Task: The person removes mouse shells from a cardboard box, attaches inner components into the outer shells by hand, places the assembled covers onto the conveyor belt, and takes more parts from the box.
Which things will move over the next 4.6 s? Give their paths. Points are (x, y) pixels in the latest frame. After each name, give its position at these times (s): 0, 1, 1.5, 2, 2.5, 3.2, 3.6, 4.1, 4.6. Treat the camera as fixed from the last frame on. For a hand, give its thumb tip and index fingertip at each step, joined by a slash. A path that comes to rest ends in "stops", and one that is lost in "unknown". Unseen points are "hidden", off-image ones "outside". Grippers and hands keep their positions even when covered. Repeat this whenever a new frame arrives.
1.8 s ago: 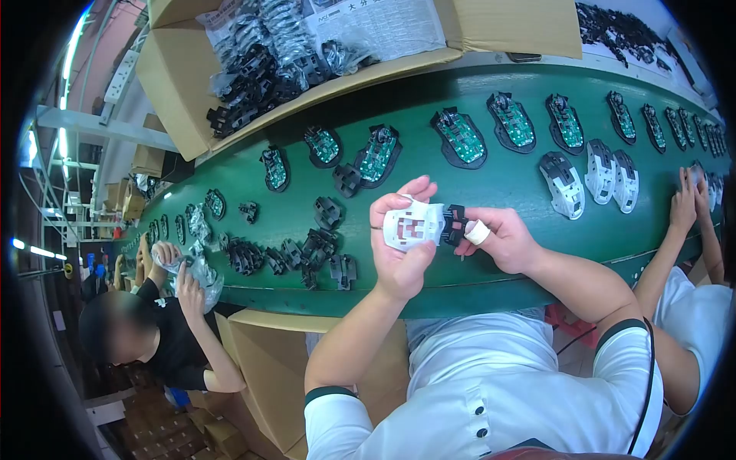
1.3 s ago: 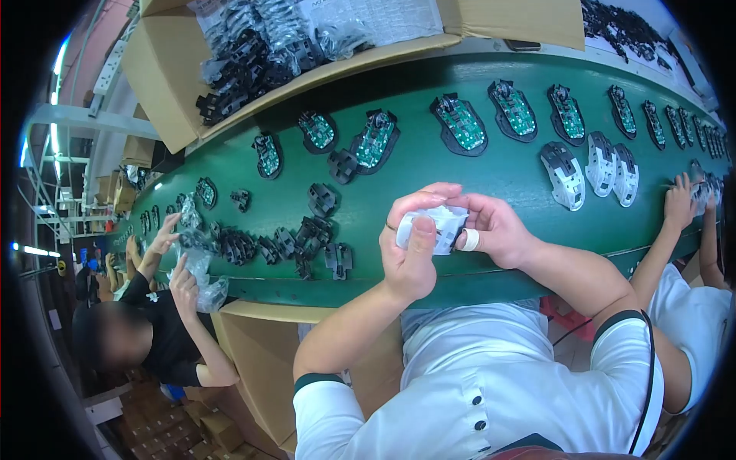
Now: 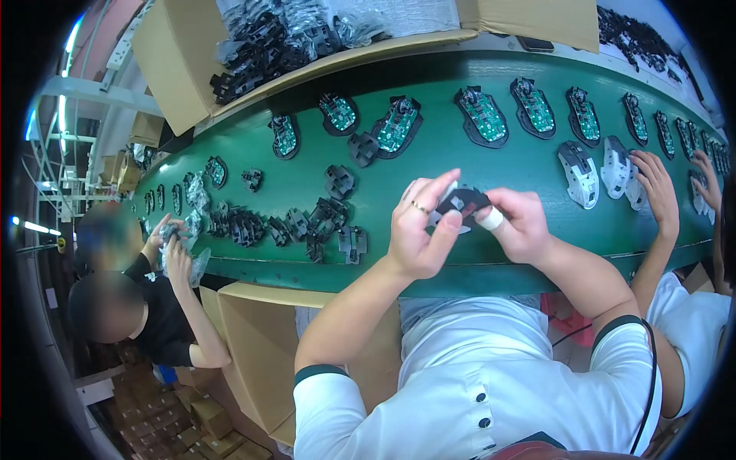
white mouse shell: (449, 202) (522, 199) (540, 199) (558, 199) stops
black inner component: (466, 204) (502, 170) (523, 169) (545, 168) stops
pile of black inner components: (293, 224) (293, 224) (272, 225) (225, 217) (230, 224) (230, 218) (240, 214) stops
black inner component: (362, 148) (362, 148) (362, 148) (362, 148) (362, 154) (262, 203) hidden hidden hidden
left hand: (462, 211)/(455, 173) (468, 231)/(459, 191) (369, 266)/(375, 216) (283, 220)/(275, 189) (378, 174)/(372, 141) (259, 212)/(257, 191) (297, 205)/(287, 166) (375, 180)/(373, 142) (376, 183)/(366, 159)
right hand: (475, 219)/(475, 208) (520, 152)/(507, 136) (481, 191)/(481, 179) (442, 230)/(433, 221) (444, 208)/(437, 200) (438, 204)/(435, 197) (447, 191)/(441, 186) (478, 161)/(469, 144) (494, 173)/(484, 160)

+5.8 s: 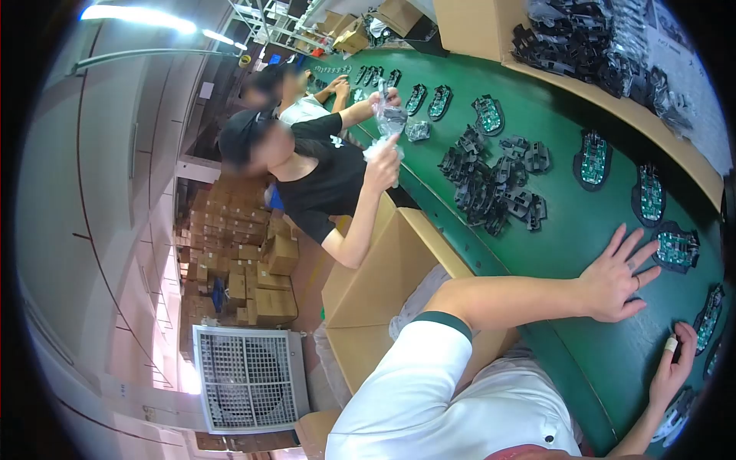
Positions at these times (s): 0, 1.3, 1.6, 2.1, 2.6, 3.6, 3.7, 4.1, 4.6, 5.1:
bunch of white mouse shells: hidden (397, 328) (397, 328) (397, 328) (397, 328) (404, 325) (405, 323) (415, 310) (394, 263) (456, 149)
left hand: (637, 309)/(654, 270) (456, 314)/(441, 294) (469, 341)/(459, 321) (445, 352)/(445, 328) (442, 343)/(447, 328) (443, 340)/(442, 327) (446, 336)/(441, 322) (430, 317)/(421, 289) (406, 299)/(402, 249) (480, 159)/(465, 125)
right hand: (675, 344)/(678, 329) (649, 345)/(647, 342) (655, 337)/(653, 334) (656, 330)/(653, 327) (657, 333)/(653, 331) (657, 329)/(654, 325) (658, 330)/(655, 326) (660, 328)/(656, 324) (659, 327)/(657, 320) (659, 322)/(657, 316)

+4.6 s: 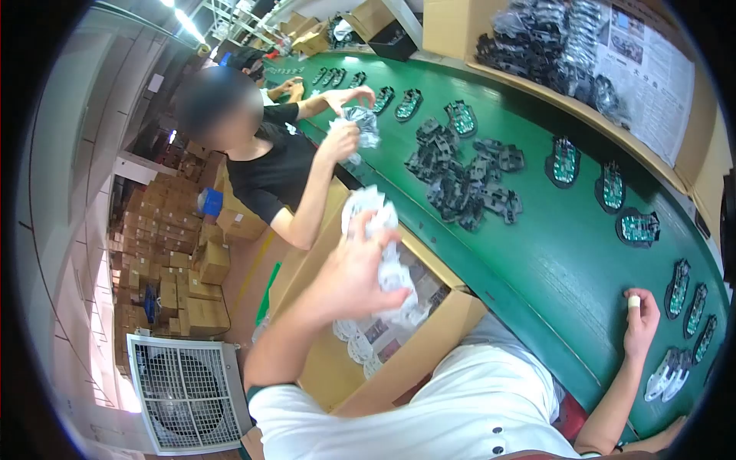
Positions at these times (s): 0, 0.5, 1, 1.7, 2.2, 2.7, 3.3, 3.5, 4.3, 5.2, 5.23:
bunch of white mouse shells: (379, 253) (435, 145) (432, 144) (426, 143) (446, 155) stops
white mouse shell: hidden hidden hidden hidden hidden (406, 97) (579, 249) (578, 248) (574, 258) (590, 254) (589, 255)
black inner component: hidden hidden hidden (490, 203) hidden hidden (598, 311) (602, 307) (608, 294) (619, 288) (620, 288)
left hand: (400, 290)/(395, 235) (462, 154)/(445, 122) (459, 121)/(438, 114) (419, 109)/(421, 117) (415, 114)/(413, 115) (410, 100)/(391, 88) (584, 226)/(590, 216) (583, 231)/(579, 206) (589, 268)/(589, 217) (583, 235)/(592, 240) (584, 236)/(591, 241)
right hand: (634, 300)/(630, 295) (633, 295)/(630, 291) (629, 291)/(627, 288) (494, 214)/(480, 196) (547, 218)/(529, 201) (574, 296)/(567, 260) (614, 316)/(615, 287) (627, 307)/(637, 282) (612, 307)/(615, 278) (613, 303)/(630, 274) (614, 302)/(631, 273)

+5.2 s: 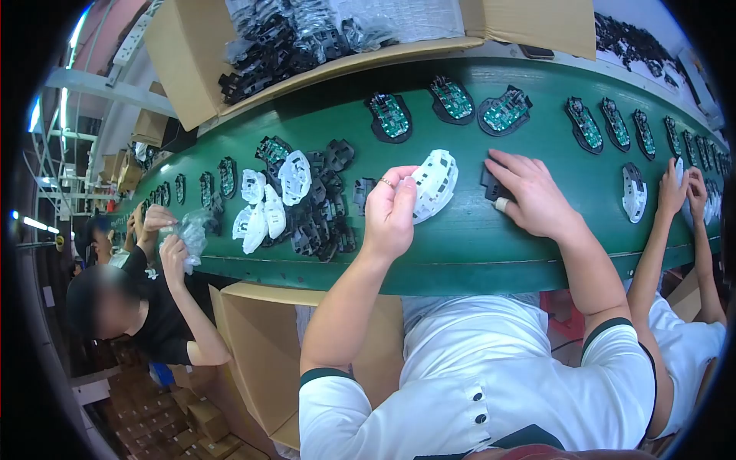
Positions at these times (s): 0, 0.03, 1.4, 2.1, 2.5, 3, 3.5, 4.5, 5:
white mouse shell: (431, 185) (431, 186) (456, 218) (445, 220) (439, 212) (432, 218) (448, 242) (434, 222) (433, 218)
black inner component: (493, 182) (494, 181) (480, 224) hidden hidden (460, 208) (468, 228) (449, 228) (441, 202)
left hand: (408, 177)/(424, 172) (409, 177)/(424, 172) (457, 219)/(442, 186) (455, 256)/(464, 207) (434, 211)/(441, 177) (428, 202)/(436, 178) (450, 243)/(469, 218) (453, 239)/(425, 191) (414, 202)/(422, 205)
right hand: (501, 197)/(494, 161) (500, 196)/(494, 159) (468, 255)/(453, 203) (457, 252)/(442, 201) (450, 215)/(441, 184) (449, 233)/(438, 175) (464, 272)/(441, 221) (434, 244)/(430, 203) (435, 212)/(433, 196)

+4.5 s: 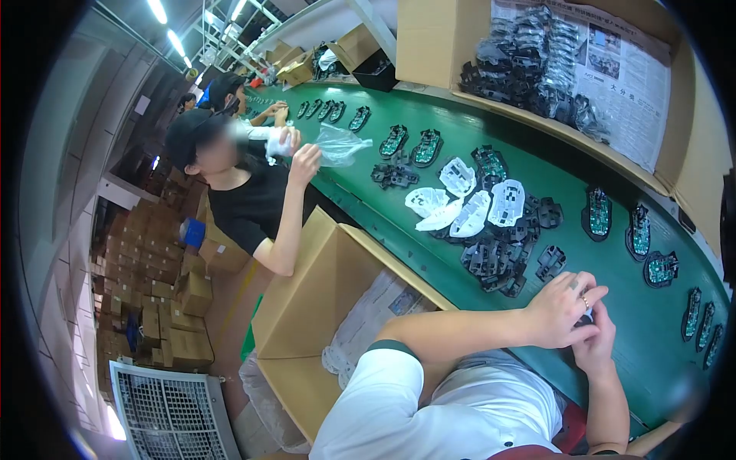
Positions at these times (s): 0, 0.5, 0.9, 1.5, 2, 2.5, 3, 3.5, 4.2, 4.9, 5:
white mouse shell: (584, 310) (585, 309) (586, 307) (587, 304) (563, 319) (570, 314) (600, 320) (628, 324) stops
black inner component: (584, 321) (593, 300) (591, 303) (587, 309) (580, 290) (584, 297) (611, 298) (636, 299) stops
white mouse shell: (506, 202) (506, 202) (506, 202) (506, 202) (506, 202) (506, 202) (506, 202) (514, 195) (553, 249) (569, 247) (567, 246)
black inner component: (550, 262) (550, 262) (550, 262) (550, 262) (550, 262) (550, 262) (550, 262) (560, 267) (586, 281) (568, 285) (568, 284)
left hand: (592, 330)/(600, 288) (592, 291)/(587, 294) (590, 287)/(585, 289) (594, 315)/(599, 289) (577, 267)/(587, 286) (585, 284)/(586, 276) (538, 235)/(524, 199) (514, 219)/(508, 208) (560, 254)/(567, 205) (558, 269)/(569, 222) (559, 265)/(567, 219)
right hand: (570, 325)/(586, 295) (593, 305)/(594, 293) (595, 306)/(586, 301) (601, 309)/(596, 295) (591, 307)/(600, 279) (591, 303)/(598, 276) (612, 292)/(618, 267) (554, 286)/(558, 267) (589, 292)/(606, 276) (568, 305)/(579, 261) (568, 302)/(581, 259)

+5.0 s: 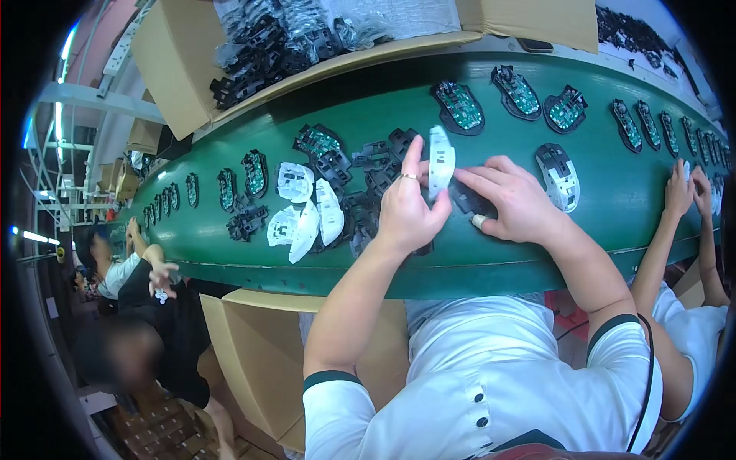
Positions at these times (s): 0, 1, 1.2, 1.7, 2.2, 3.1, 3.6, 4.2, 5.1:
white mouse shell: (440, 163) (445, 195) (450, 209) (440, 217) (445, 201) (417, 206) (459, 167) (483, 168) (513, 171)
black inner component: (469, 198) (469, 191) (478, 209) (468, 215) (463, 214) (449, 215) (466, 187) (492, 143) (493, 147)
white mouse shell: (329, 210) (329, 210) (329, 210) (329, 210) (329, 210) (329, 210) (332, 205) (335, 199) (315, 170)
left hand: (445, 190)/(419, 142) (451, 203)/(440, 174) (459, 221)/(454, 192) (445, 231)/(459, 208) (449, 212)/(448, 170) (439, 213)/(426, 188) (402, 184)/(381, 141) (345, 214)/(307, 171) (314, 185)/(281, 136)
right hand: (483, 216)/(462, 169) (470, 209)/(463, 152) (473, 228)/(452, 193) (459, 232)/(434, 204) (450, 227)/(449, 186) (440, 235)/(443, 211) (446, 200)/(462, 179) (488, 146)/(490, 116) (465, 186)/(432, 166)

